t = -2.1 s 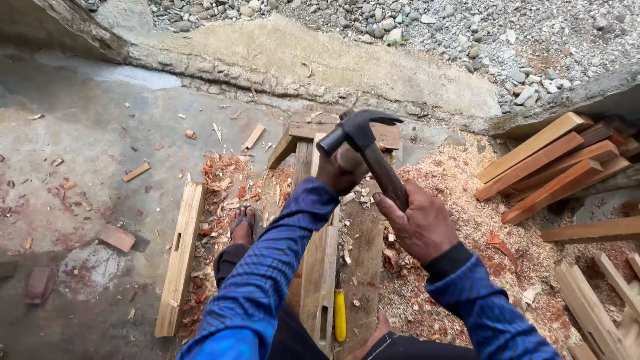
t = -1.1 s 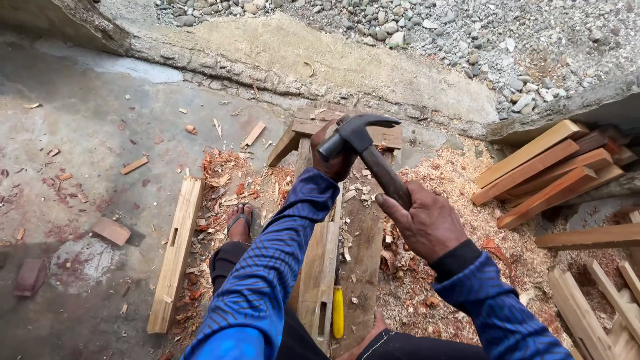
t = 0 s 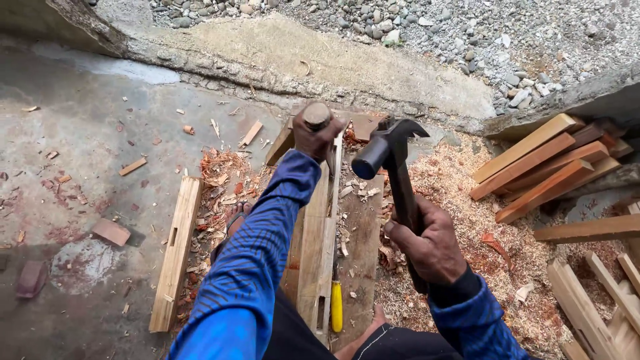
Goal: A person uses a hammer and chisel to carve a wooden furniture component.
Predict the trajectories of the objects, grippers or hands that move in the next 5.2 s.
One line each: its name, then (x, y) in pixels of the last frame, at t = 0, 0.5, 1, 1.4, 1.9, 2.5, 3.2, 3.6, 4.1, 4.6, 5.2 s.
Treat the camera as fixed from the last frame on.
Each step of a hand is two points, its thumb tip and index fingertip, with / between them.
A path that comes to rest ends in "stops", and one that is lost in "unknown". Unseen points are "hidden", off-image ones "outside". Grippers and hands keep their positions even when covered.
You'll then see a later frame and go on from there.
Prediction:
black claw hammer: (399, 180) (387, 132) (405, 122) (382, 163) (404, 176) (399, 133) (397, 180) (395, 178) (371, 170) (396, 161) (416, 198)
wide chisel with wooden handle: (318, 122) (332, 154) (339, 140) (337, 164) (339, 140) (341, 144) (331, 138) (334, 148) (340, 164) (342, 160) (320, 144)
left hand: (342, 120)/(332, 121) (365, 147)/(351, 124) (362, 140)/(352, 135) (363, 164)/(354, 160) (369, 142)/(356, 138) (366, 144)/(356, 137) (357, 137)/(346, 136) (364, 147)/(350, 147) (368, 162)/(361, 143) (366, 164)/(358, 157) (349, 142)/(339, 142)
right hand: (385, 226)/(392, 220) (389, 199)/(402, 149) (392, 186)/(411, 137) (380, 214)/(389, 174) (405, 228)/(416, 187) (393, 191)/(407, 145) (401, 229)/(410, 191) (400, 227)/(407, 188) (382, 213)/(384, 175) (394, 214)/(401, 172) (417, 246)/(427, 206)

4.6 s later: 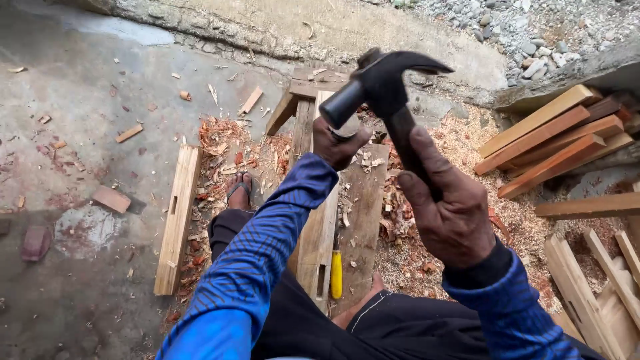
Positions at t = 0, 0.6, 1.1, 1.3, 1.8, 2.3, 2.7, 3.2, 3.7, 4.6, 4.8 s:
black claw hammer: (400, 124) (418, 166) (416, 171) (413, 169) (376, 153) (372, 150) (374, 165) (397, 174) (404, 144) (399, 148) (371, 179)
wide chisel with wooden handle: (343, 130) (320, 110) (320, 125) (326, 126) (340, 146) (340, 147) (338, 159) (336, 132) (335, 145) (345, 149) (344, 188)
left hand: (368, 134)/(360, 128) (351, 109)/(340, 109) (349, 128)/(338, 127) (354, 129)/(343, 127) (369, 142)/(362, 121) (369, 140)/(363, 121) (367, 154)/(371, 137) (364, 135)/(355, 136) (367, 141)/(357, 134) (371, 150)/(360, 138) (370, 189)/(365, 167)
right hand: (395, 180)/(404, 135) (417, 215)/(429, 175) (413, 217)/(427, 178) (412, 216)/(424, 178) (390, 193)/(396, 150) (386, 196)/(388, 160) (385, 207)/(387, 169) (401, 219)/(409, 180) (408, 197)/(419, 151) (407, 194)/(426, 148) (381, 219)/(383, 180)

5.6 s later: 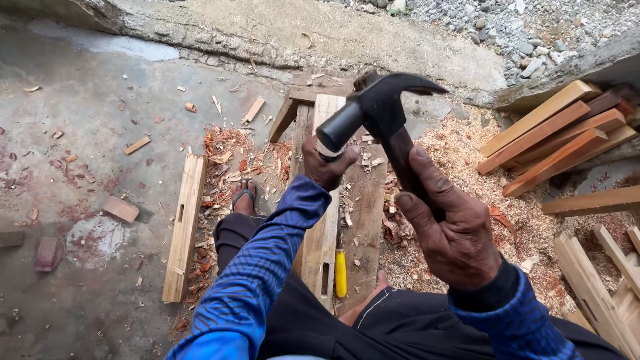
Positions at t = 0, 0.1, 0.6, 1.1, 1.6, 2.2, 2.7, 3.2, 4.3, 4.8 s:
black claw hammer: (398, 148) (380, 146) (363, 163) (403, 168) (391, 168) (388, 171) (405, 170) (395, 171) (429, 174) (411, 159)
wide chisel with wooden handle: (329, 152) (332, 150) (336, 163) (303, 104) (329, 157) (337, 170) (330, 166) (335, 171) (338, 95) (334, 98)
left hand: (358, 150)/(350, 129) (358, 147)/(346, 132) (360, 157)/(352, 144) (333, 103)/(322, 106) (359, 158)/(349, 154) (361, 168)/(353, 167) (361, 165)/(354, 148) (361, 169)/(354, 154) (364, 91)/(352, 93) (361, 95)/(350, 96)
right hand: (402, 201)/(413, 152) (391, 192)/(400, 144) (379, 207)/(382, 167) (405, 225)/(414, 186) (398, 216)/(406, 175) (394, 216)/(400, 176) (410, 223)/(421, 177) (392, 223)/(401, 179) (430, 213)/(439, 181) (413, 200)/(421, 169)

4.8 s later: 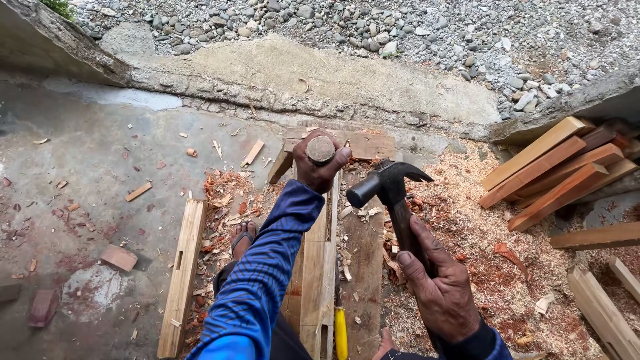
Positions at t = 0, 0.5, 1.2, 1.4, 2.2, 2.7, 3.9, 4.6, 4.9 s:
black claw hammer: (400, 215) (393, 183) (387, 111) (352, 154) (366, 183) (388, 193) (389, 147) (378, 204) (380, 188)
wide chisel with wooden handle: (321, 154) (324, 145) (325, 141) (326, 156) (335, 190) (319, 160) (327, 163) (320, 162) (322, 180)
left hand: (347, 151)/(337, 151) (350, 144)/(340, 143) (352, 143)/(344, 142) (359, 148)/(350, 129) (364, 177)/(357, 163) (339, 160)/(332, 157) (351, 162)/(342, 161) (347, 158)/(339, 156) (349, 178)/(342, 167)
right hand: (403, 260)/(411, 225) (399, 229)/(406, 191) (389, 177)/(399, 124) (370, 192)/(369, 154) (376, 225)/(379, 186) (395, 241)/(402, 199) (389, 204)/(407, 150) (385, 250)/(391, 210) (387, 244)/(396, 196)

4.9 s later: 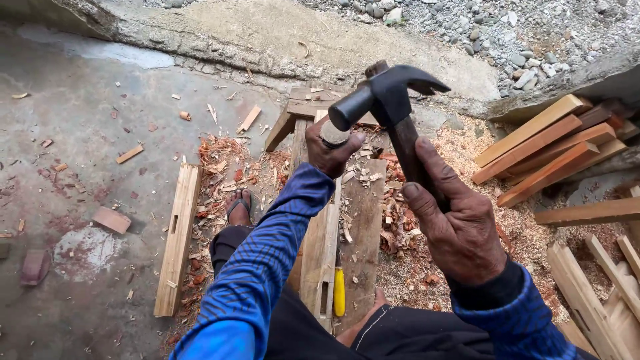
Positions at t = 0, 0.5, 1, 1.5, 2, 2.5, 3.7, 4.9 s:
black claw hammer: (403, 136) (429, 110) (483, 203) (569, 228) (558, 230) (536, 229) (409, 276) (370, 299)
wide chisel with wooden handle: (334, 136) (340, 137) (363, 204) (372, 197) (377, 199) stops
narrow chisel with yellow handle: (339, 277) (339, 277) (339, 277) (339, 277) (335, 273) (332, 269) (340, 243) (338, 224)
left hand: (362, 136)/(354, 125) (366, 139)/(353, 136) (380, 185)/(370, 178) (374, 232)/(377, 232) (340, 292)/(341, 287) (332, 291)/(338, 274) (347, 253)/(352, 248) (353, 242)/(348, 231)
right hand: (408, 191)/(419, 145) (431, 177)/(453, 117) (483, 240)/(484, 199) (554, 247)/(539, 230) (551, 250)/(525, 231) (532, 248)/(513, 225) (400, 302)/(416, 301) (363, 328)/(380, 293)

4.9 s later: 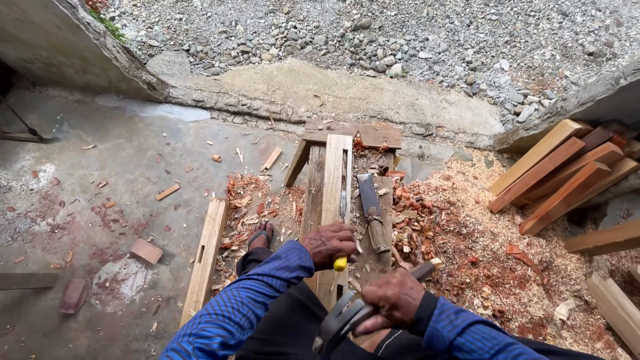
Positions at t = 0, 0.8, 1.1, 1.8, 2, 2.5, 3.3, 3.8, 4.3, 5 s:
black claw hammer: (368, 305) (381, 254) (380, 261) (378, 259) (377, 275) (386, 266) (385, 288) (383, 267) stops
narrow chisel with yellow handle: (341, 243) (346, 217) (346, 227) (333, 152) (349, 225) (348, 237) (348, 237) (343, 231) (345, 236) (342, 225)
left hand: (355, 259)/(350, 249) (355, 240)/(353, 230) (350, 242)/(354, 232) (351, 146)/(344, 152) (364, 243)/(357, 234) (363, 258)/(360, 247) (365, 250)/(354, 242) (352, 250)/(354, 243) (351, 250)/(354, 242) (344, 242)/(351, 238)
right hand: (361, 332)/(378, 302) (372, 262)/(397, 256) (369, 275)/(383, 259) (369, 270)/(387, 269) (369, 289)/(392, 279) (374, 284)/(399, 272) (382, 308)/(405, 283) (372, 279)/(394, 268) (376, 281)/(401, 270) (374, 272)/(400, 269)

